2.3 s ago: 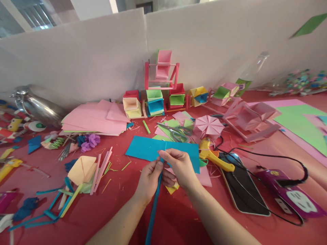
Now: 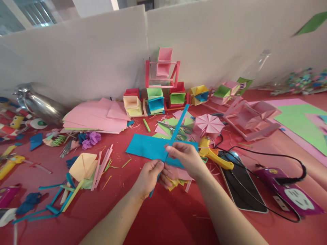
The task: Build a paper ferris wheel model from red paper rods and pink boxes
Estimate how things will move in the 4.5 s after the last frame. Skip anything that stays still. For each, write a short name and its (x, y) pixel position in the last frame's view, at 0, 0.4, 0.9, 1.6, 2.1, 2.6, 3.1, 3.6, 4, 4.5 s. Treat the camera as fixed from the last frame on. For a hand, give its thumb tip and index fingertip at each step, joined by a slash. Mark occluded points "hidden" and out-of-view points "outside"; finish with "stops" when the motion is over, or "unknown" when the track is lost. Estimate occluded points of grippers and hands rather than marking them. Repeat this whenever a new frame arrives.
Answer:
long blue paper rod: (169, 150) (177, 144) (178, 138) (162, 150) (151, 168) (153, 170) (155, 170) (156, 170) stops
yellow hot glue gun: (211, 153) (211, 153) (211, 153) (211, 153) (209, 151) (210, 149) (230, 139) (181, 152) (179, 155) (184, 149)
left hand: (167, 160)/(170, 168) (167, 162)/(170, 169) (168, 163)/(170, 171) (154, 164)/(159, 160) (148, 147)/(149, 145) (152, 152)/(153, 151) (153, 151)/(154, 149) (155, 154)/(158, 149) (156, 154)/(155, 145) (159, 156)/(158, 147)
right hand: (166, 147)/(172, 156) (172, 142)/(178, 152) (169, 144)/(176, 155) (159, 159)/(167, 170) (204, 154)/(200, 150) (224, 158)/(213, 144) (214, 152)/(217, 139) (174, 160)/(171, 161) (173, 164)/(170, 163) (177, 157)/(178, 163)

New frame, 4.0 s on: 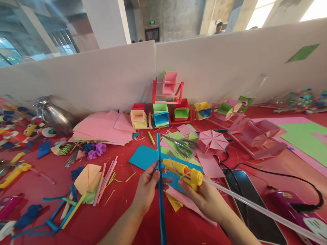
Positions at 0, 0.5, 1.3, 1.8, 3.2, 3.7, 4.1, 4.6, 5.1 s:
long blue paper rod: (161, 187) (163, 188) (166, 191) (160, 188) (155, 186) (151, 184) (147, 186) (149, 188) hidden
yellow hot glue gun: (185, 172) (190, 167) (198, 154) (196, 174) (180, 190) (178, 203) (179, 208) (177, 210) (177, 217)
left hand: (162, 169)/(160, 160) (164, 172)/(163, 161) (168, 177)/(169, 167) (161, 170)/(162, 161) (152, 165)/(152, 155) (148, 161)/(148, 154) stops
right hand: (179, 181)/(175, 180) (183, 175)/(183, 181) (190, 161)/(190, 168) (188, 182)/(185, 184) (175, 198)/(174, 200) (174, 213)/(173, 210) (178, 220)/(174, 211) (175, 219)/(173, 217) (176, 225)/(177, 231)

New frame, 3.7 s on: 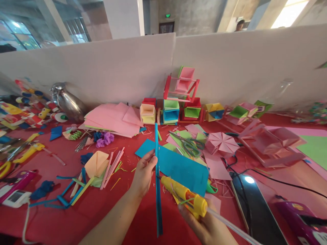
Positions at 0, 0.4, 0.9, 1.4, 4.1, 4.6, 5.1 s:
long blue paper rod: (158, 177) (154, 178) (156, 180) hidden (147, 172) (145, 170) (141, 167)
yellow hot glue gun: (186, 197) (186, 203) (185, 204) (186, 210) hidden hidden (190, 233)
right hand: (181, 207)/(178, 204) (183, 214)/(179, 206) (182, 212)/(178, 210) (184, 217)/(182, 223) unknown

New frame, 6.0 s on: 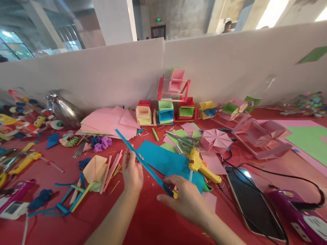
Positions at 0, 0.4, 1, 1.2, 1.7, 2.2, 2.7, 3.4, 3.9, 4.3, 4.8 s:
long blue paper rod: (144, 163) (138, 153) (137, 159) (137, 161) (134, 160) (145, 156) (154, 162) (155, 163) (160, 168) (168, 171) (181, 178)
left hand: (134, 150)/(133, 148) (136, 153)/(139, 146) (167, 170)/(168, 168) (167, 170)/(168, 169) (164, 168)/(167, 166) (157, 162)/(160, 156) (168, 170)/(170, 169) (157, 163)/(159, 161) (164, 168)/(168, 168) (158, 163)/(160, 157) (160, 163)/(164, 161)
right hand: (158, 195)/(163, 187) (172, 175)/(176, 184) (175, 175)/(172, 174) (176, 173)/(175, 176) (176, 173)/(176, 176) (179, 170)/(179, 176) (175, 175)/(176, 182) (174, 177)/(175, 182) (174, 177)/(174, 184) (175, 175)/(175, 184) (174, 176)/(174, 182)

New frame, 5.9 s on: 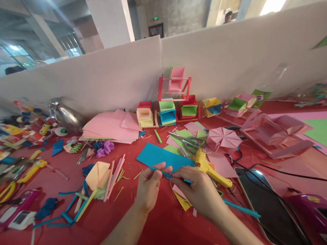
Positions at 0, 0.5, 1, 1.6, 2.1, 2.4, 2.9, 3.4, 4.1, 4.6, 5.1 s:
long blue paper rod: (202, 190) (203, 190) (197, 184) (175, 183) (147, 194) (144, 196) (118, 183) stops
blue paper sheet: (170, 163) (170, 163) (170, 163) (170, 163) (170, 163) (170, 163) (170, 163) (175, 167) (147, 169) (171, 213) (166, 225)
yellow hot glue gun: (206, 167) (206, 167) (206, 167) (206, 167) (206, 167) (206, 167) (204, 165) (210, 158) (209, 166) stops
left hand: (161, 171)/(164, 167) (162, 171)/(168, 168) (148, 162)/(156, 160) (166, 178)/(174, 177) (161, 205)/(166, 202) (152, 207)/(157, 199) (121, 177)/(121, 169) (180, 195)/(179, 169) (139, 174)/(141, 173) (179, 244)/outside outside
right hand: (172, 176)/(172, 185) (171, 177)/(173, 188) (174, 176)/(174, 184) (185, 188)/(188, 200) (178, 230)/(182, 244) (162, 240)/outside (213, 178)/(206, 165) (226, 171)/(215, 163) (214, 173)/(210, 159) (222, 227)/(220, 192) outside

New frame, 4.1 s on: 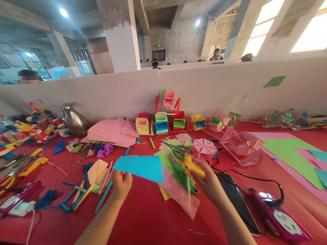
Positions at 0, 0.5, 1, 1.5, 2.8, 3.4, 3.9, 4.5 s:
blue paper sheet: (140, 167) (158, 206) (152, 217) (155, 216) (153, 219) (155, 219) (159, 217) (157, 215)
left hand: (134, 166)/(135, 166) (160, 221)/(165, 224) (137, 234)/(140, 234) (126, 224)/(131, 211) outside/(160, 233) outside/(125, 222) (132, 235)/(132, 232) (132, 223)/(128, 232)
right hand: (191, 169)/(189, 159) (191, 205)/(194, 184) (177, 236)/(174, 237) (176, 225)/(181, 231) outside/(181, 228) (185, 241)/(180, 229) (173, 236)/(166, 230) (168, 219)/(173, 228)

